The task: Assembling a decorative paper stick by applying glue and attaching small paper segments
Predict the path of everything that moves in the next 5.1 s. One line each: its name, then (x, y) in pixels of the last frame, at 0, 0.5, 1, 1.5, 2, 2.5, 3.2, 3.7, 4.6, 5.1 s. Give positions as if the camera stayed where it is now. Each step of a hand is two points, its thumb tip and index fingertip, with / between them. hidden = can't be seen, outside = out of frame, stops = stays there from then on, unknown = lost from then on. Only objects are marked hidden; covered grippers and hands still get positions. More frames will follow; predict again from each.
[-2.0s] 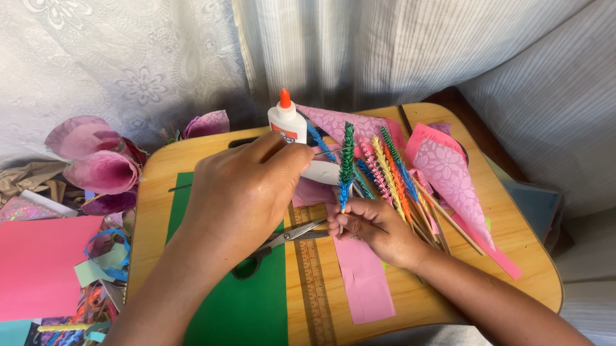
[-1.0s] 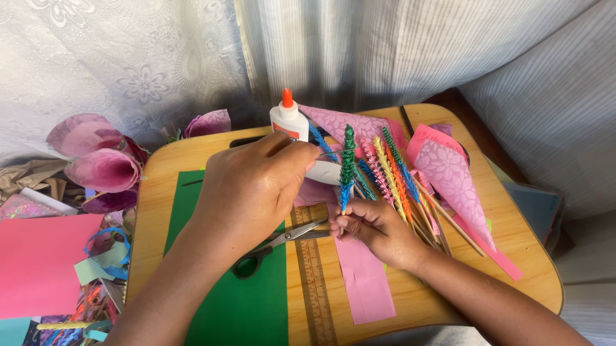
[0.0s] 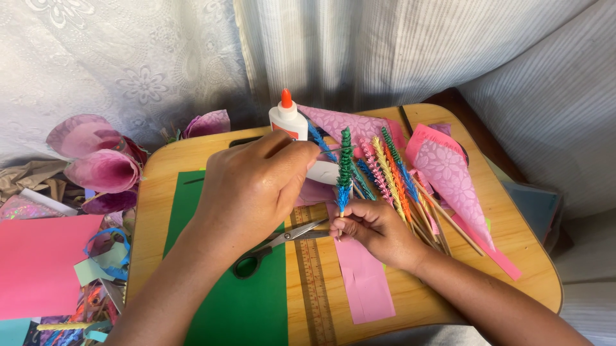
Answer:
thin dark green stick: (321, 152) (321, 151) (323, 153) (326, 155) (324, 162) (326, 167) (323, 156) (322, 153) (324, 159) (325, 165)
left hand: (301, 151)/(306, 162) (298, 151)/(302, 165) (301, 153)/(303, 169) (305, 155)/(310, 166) (294, 163)/(301, 177) (300, 166)/(298, 184) (294, 159)/(301, 170) (295, 155)/(301, 170) (302, 162)/(308, 169) (303, 165)/(297, 182)
right hand: (336, 225)/(333, 230) (334, 226)/(335, 232) (331, 230)/(336, 234) (330, 229)/(334, 234) (326, 230)/(343, 235) (323, 231)/(342, 234) stops

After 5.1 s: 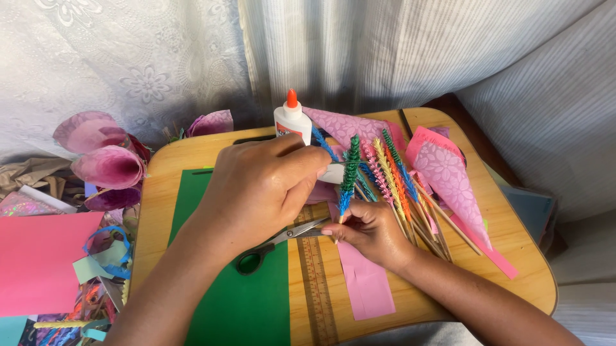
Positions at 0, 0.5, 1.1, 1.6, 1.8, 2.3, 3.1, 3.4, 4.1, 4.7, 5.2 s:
green and blue paper flower stick: (348, 184) (348, 185) (350, 186) (350, 187) (349, 187) (334, 193) (338, 187) (340, 187) stops
thin dark green stick: (331, 161) (319, 153) (325, 154) (327, 157) (328, 156) (313, 156) (312, 143) (317, 155) (313, 157) (317, 156) (319, 156)
left hand: (310, 161)/(304, 177) (302, 154)/(302, 163) (311, 150)/(302, 169) (311, 151)/(306, 169) (310, 155)/(306, 168) (333, 156)/(337, 153) (298, 150)/(289, 158) (308, 158)/(306, 165) (299, 160)/(296, 169) (306, 156)/(301, 169) (308, 156)/(304, 164)
right hand: (323, 231)/(342, 235) (323, 233)/(336, 235) (322, 234)/(338, 236) (321, 235)/(342, 239) (321, 233)/(344, 238) (317, 236)/(349, 238) (330, 230)/(331, 230) (330, 229)/(327, 226) (328, 228)/(332, 229) (327, 226)/(333, 229) (327, 226)/(338, 230)

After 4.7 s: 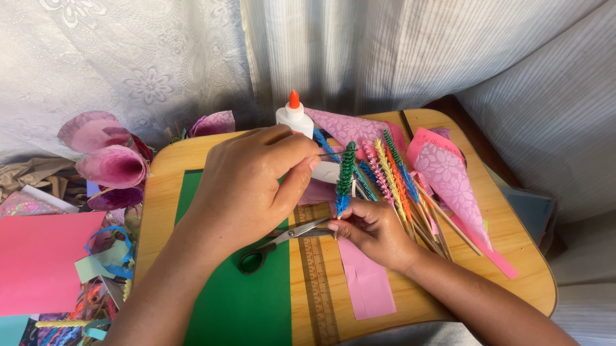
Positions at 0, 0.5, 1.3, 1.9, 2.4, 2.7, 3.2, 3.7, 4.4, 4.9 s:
thin dark green stick: (321, 155) (322, 155) (326, 158) (329, 160) (332, 164) (332, 159) (332, 169) (332, 160) (325, 186) (319, 178)
left hand: (309, 156)/(305, 168) (311, 155)/(308, 164) (315, 156)/(309, 172) (319, 160)/(308, 175) (320, 163)/(310, 180) (319, 157)/(309, 178) (319, 166)/(308, 183) (323, 164)/(321, 168) (316, 193)/(298, 197) (308, 186)/(288, 192)
right hand: (329, 226)/(335, 229) (328, 226)/(340, 229) (327, 226)/(346, 229) stops

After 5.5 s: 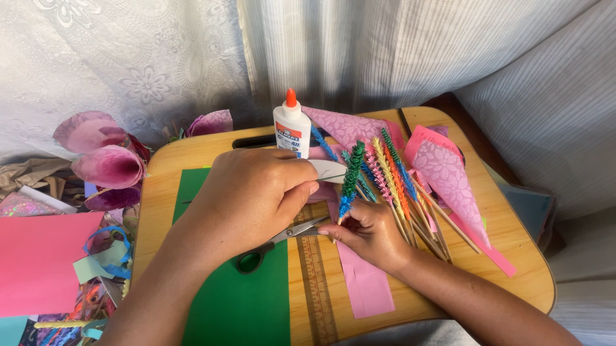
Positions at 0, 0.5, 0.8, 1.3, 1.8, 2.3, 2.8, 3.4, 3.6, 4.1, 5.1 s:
green and blue paper flower stick: (349, 186) (348, 188) (350, 189) (343, 187) (341, 188) (331, 189) (327, 182) stops
thin dark green stick: (320, 179) (324, 181) (321, 176) (321, 149) (328, 167) (331, 152) (299, 142) (305, 152) (290, 142) (299, 147) (300, 149)
left hand: (309, 185)/(291, 193) (314, 186)/(296, 196) (311, 178)/(300, 194) (315, 151)/(312, 159) (319, 170)/(322, 174) (322, 157)/(335, 147) (291, 146)/(300, 142) (293, 153)/(307, 148) (276, 142)/(295, 136) (284, 148)/(302, 142) (287, 150)/(301, 150)
right hand: (321, 230)/(345, 230) (321, 232)/(344, 231) (320, 232)/(341, 230) (321, 229)/(334, 229) (321, 231)/(328, 225) (320, 234)/(328, 229) (325, 225)/(324, 224) (326, 225)/(323, 222) (330, 225)/(321, 217) (329, 226)/(321, 218) (326, 226)/(324, 223)

